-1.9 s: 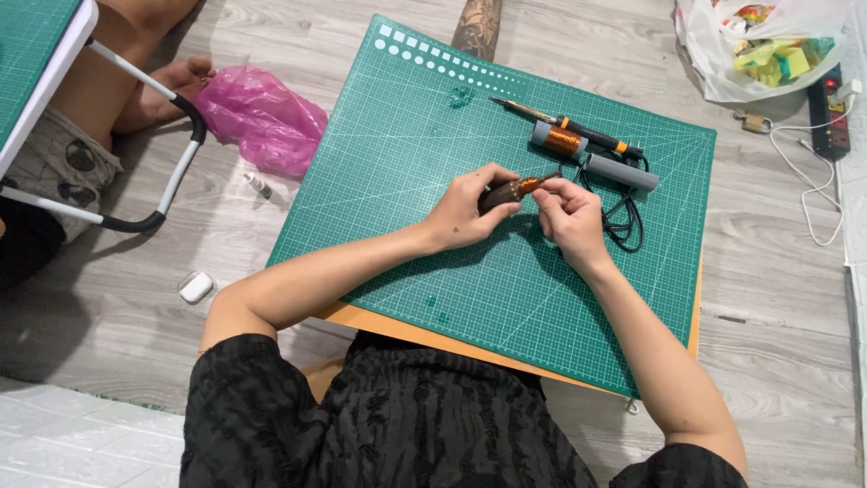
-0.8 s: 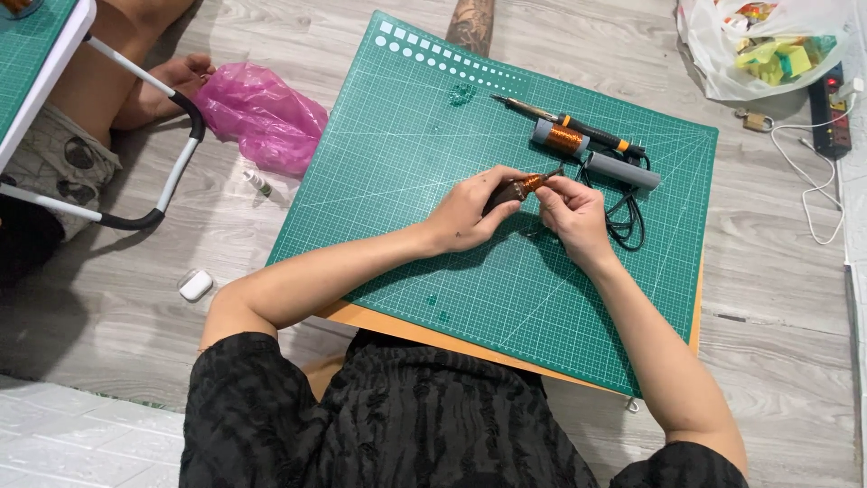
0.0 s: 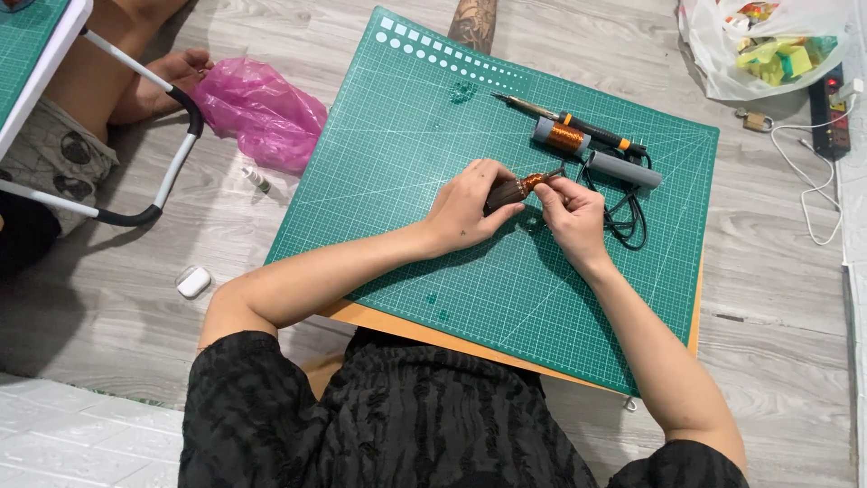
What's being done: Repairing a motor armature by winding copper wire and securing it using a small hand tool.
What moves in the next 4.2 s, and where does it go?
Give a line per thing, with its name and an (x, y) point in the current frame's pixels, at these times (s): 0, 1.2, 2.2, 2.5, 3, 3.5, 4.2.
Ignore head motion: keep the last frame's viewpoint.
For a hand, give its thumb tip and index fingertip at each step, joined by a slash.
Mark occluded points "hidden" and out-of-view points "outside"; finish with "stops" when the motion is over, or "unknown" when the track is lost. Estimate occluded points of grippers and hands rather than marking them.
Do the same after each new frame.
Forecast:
left hand: (519, 207)/(511, 178) (516, 195)/(514, 182) (520, 200)/(523, 178) (517, 191)/(529, 176) (522, 198)/(523, 180) (523, 190)/(528, 182) (512, 181)/(524, 184)

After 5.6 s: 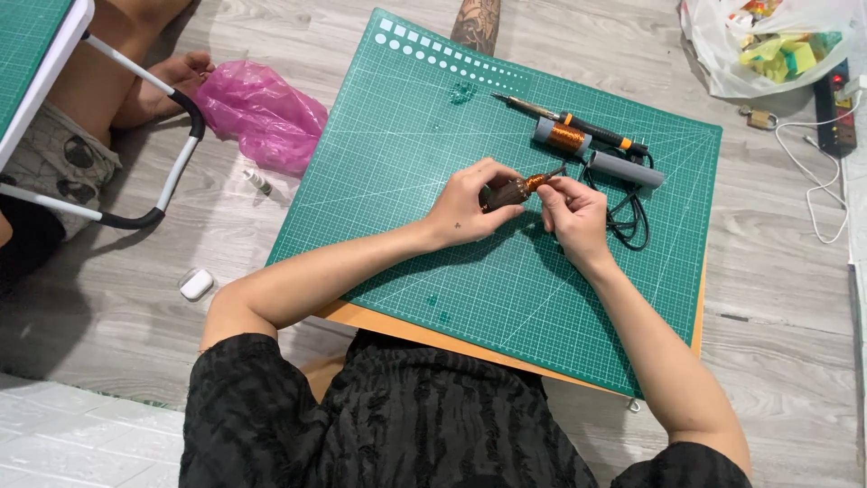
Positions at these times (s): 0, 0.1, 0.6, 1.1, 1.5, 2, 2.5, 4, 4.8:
left hand: (521, 206)/(521, 177) (521, 205)/(524, 179) (521, 201)/(526, 166) (518, 197)/(523, 184) (517, 193)/(520, 197) (520, 201)/(515, 185) (516, 190)/(521, 198) stops

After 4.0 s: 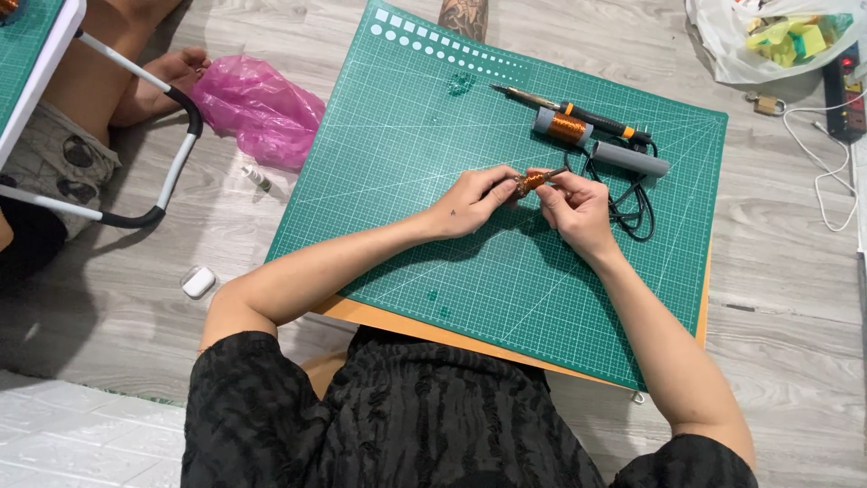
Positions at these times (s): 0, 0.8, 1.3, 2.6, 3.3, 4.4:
left hand: (514, 183)/(527, 190) (517, 185)/(523, 189) (522, 198)/(516, 180) (526, 206)/(522, 176) (516, 187)/(524, 181) (525, 199)/(524, 174)

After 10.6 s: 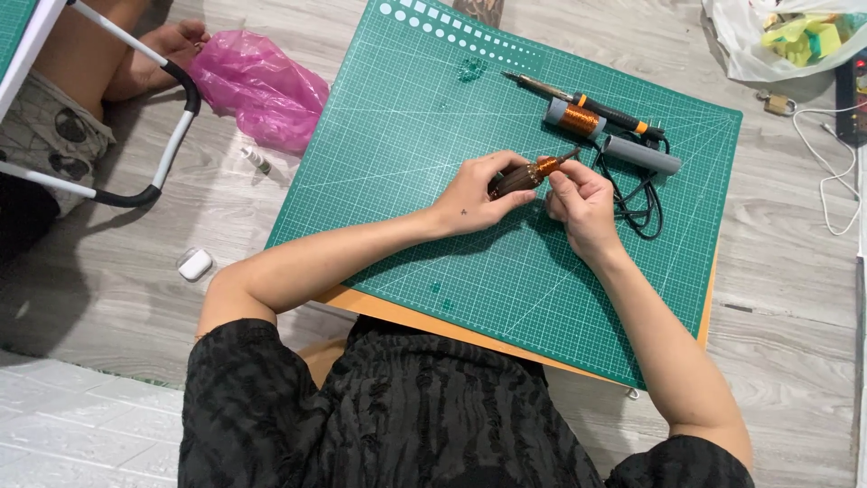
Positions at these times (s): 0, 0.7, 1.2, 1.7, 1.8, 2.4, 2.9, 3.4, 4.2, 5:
left hand: (532, 193)/(532, 170) (539, 200)/(541, 175) (534, 192)/(534, 174) (534, 192)/(537, 174) (534, 192)/(539, 175) (535, 204)/(539, 170) (535, 196)/(540, 176) (534, 192)/(549, 182) (531, 186)/(541, 176) (537, 205)/(535, 178)

